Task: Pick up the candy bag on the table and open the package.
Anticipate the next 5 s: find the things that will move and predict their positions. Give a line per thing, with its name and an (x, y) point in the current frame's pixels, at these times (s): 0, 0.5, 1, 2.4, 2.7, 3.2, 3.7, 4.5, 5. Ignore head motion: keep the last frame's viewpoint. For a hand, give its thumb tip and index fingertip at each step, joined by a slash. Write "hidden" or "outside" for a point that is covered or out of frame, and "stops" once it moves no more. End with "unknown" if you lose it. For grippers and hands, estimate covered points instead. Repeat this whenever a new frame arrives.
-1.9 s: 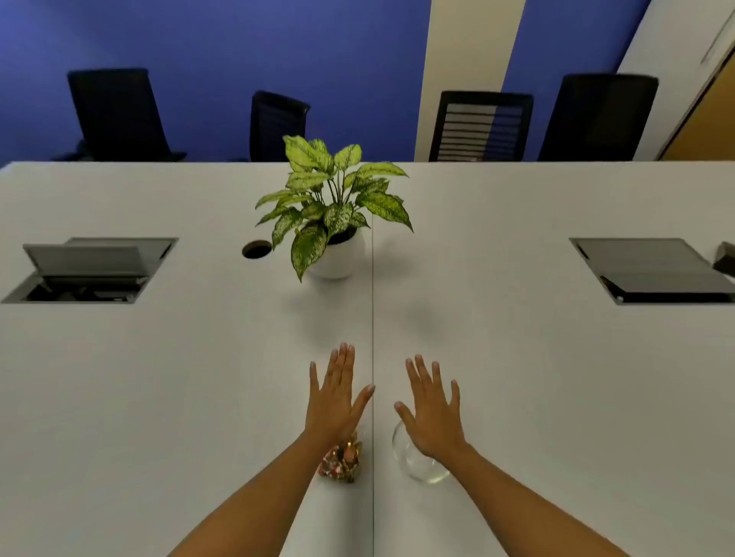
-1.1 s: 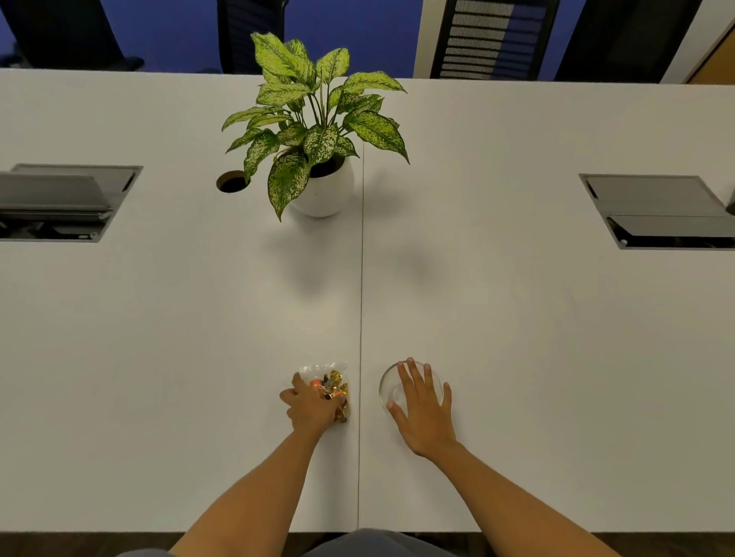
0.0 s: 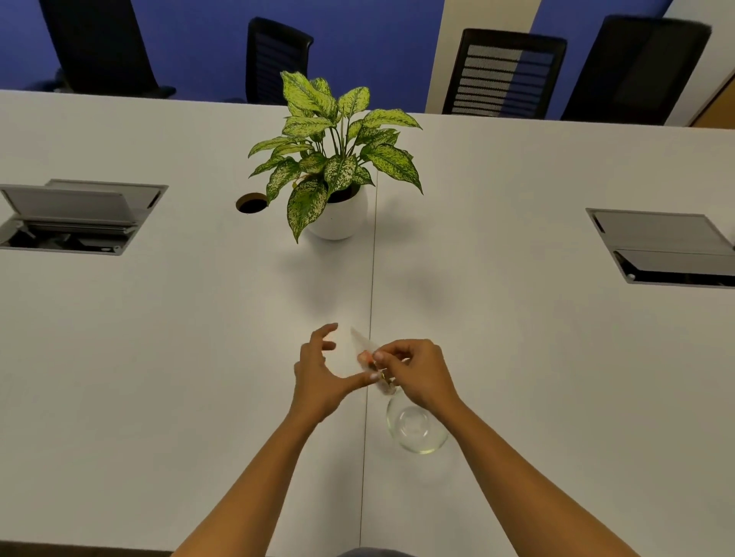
clear plastic candy bag: (372, 361) (374, 358) (378, 366) (401, 377) (398, 383) (399, 382) (385, 388) (386, 367) (393, 381)
left hand: (378, 371)/(339, 329) (374, 354)/(379, 363) (374, 347)/(378, 352) (394, 364)/(396, 369) (393, 369)/(396, 369) (391, 381)/(398, 383) (378, 367)/(383, 369) (383, 360)/(382, 360) (383, 370)/(383, 386)
right hand: (378, 352)/(376, 355) (369, 378)/(367, 363) (387, 361)/(380, 352) (401, 366)/(398, 367) (398, 371)/(396, 371) (394, 378)/(394, 379) (387, 366)/(384, 370) (392, 366)/(390, 367) (397, 372)/(406, 384)

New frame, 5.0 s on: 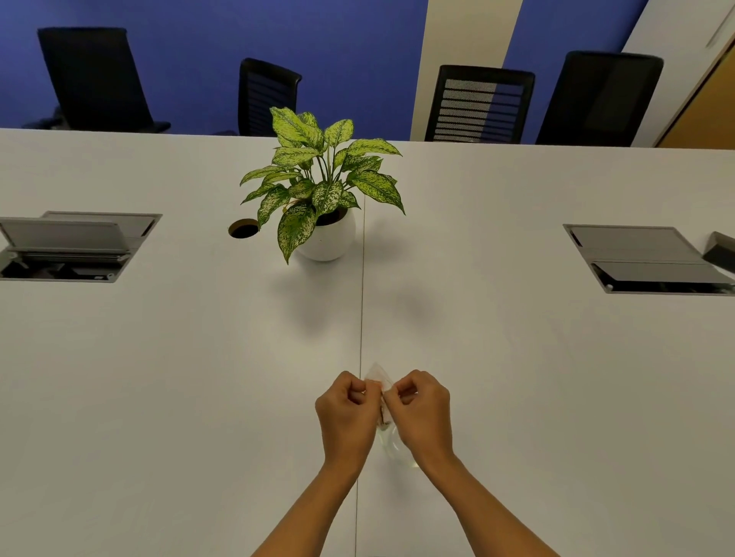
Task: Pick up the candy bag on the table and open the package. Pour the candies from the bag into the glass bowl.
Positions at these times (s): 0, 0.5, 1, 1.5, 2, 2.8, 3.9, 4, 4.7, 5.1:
clear plastic candy bag: (379, 388) (383, 390) (367, 395) (378, 414) (391, 417) (400, 417) (406, 422) (407, 418) (379, 403) (352, 423)
orange and gold wrapped candies: hidden (383, 389) (361, 401) (376, 422) (389, 422) (401, 432) (407, 443) stops
left hand: (371, 381)/(371, 395) (365, 389)/(358, 398) (316, 377)/(351, 386) (363, 394)/(375, 400) (370, 398)/(385, 401) (387, 393)/(394, 414) (394, 392)/(397, 397) (395, 391)/(398, 397) (368, 401)/(370, 398) (330, 439)/(329, 441)
right hand: (385, 382)/(394, 394) (407, 381)/(406, 383) (389, 369)/(387, 372) (409, 390)/(413, 384) (412, 405)/(410, 406) (421, 409)/(419, 409) (423, 418)/(420, 414) (425, 416)/(421, 412) (397, 423)/(400, 408) (386, 406)/(385, 396)

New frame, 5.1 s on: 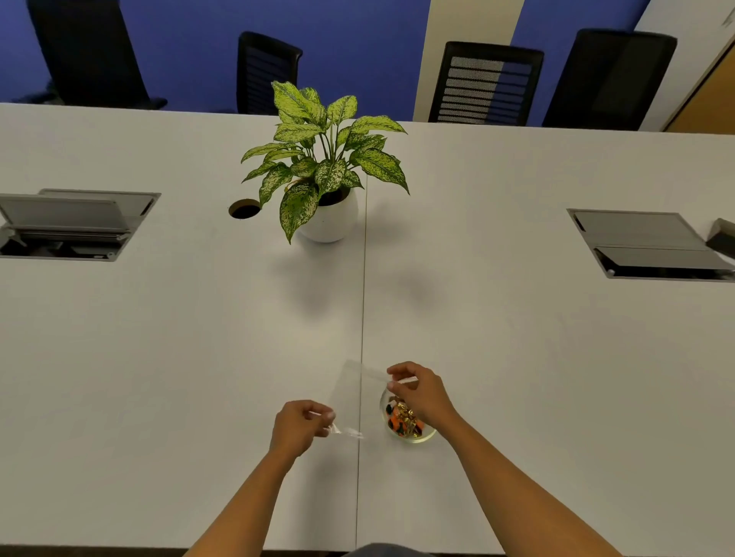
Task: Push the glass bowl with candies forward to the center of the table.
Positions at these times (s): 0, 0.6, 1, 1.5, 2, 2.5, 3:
clear plastic candy bag: (355, 400) (328, 415) (328, 415) (328, 415) (328, 415) hidden hidden
glass bowl: (409, 415) (408, 407) (409, 409) (413, 402) (450, 302) (448, 223) (432, 219)
orange and gold wrapped candies: (404, 418) (404, 418) (407, 411) (412, 403) (450, 299) (448, 219) (433, 215)
left hand: (333, 416)/(332, 417) (315, 430)/(290, 422) (391, 434)/(371, 390) (396, 433)/(394, 388) (432, 329)/(426, 292) (435, 248)/(424, 222) (420, 242)/(410, 221)
right hand: (389, 384)/(388, 374) (400, 443)/(430, 379) (410, 451)/(437, 381) (412, 444)/(435, 384) (446, 339)/(471, 294) (444, 255)/(458, 222) (431, 246)/(444, 218)

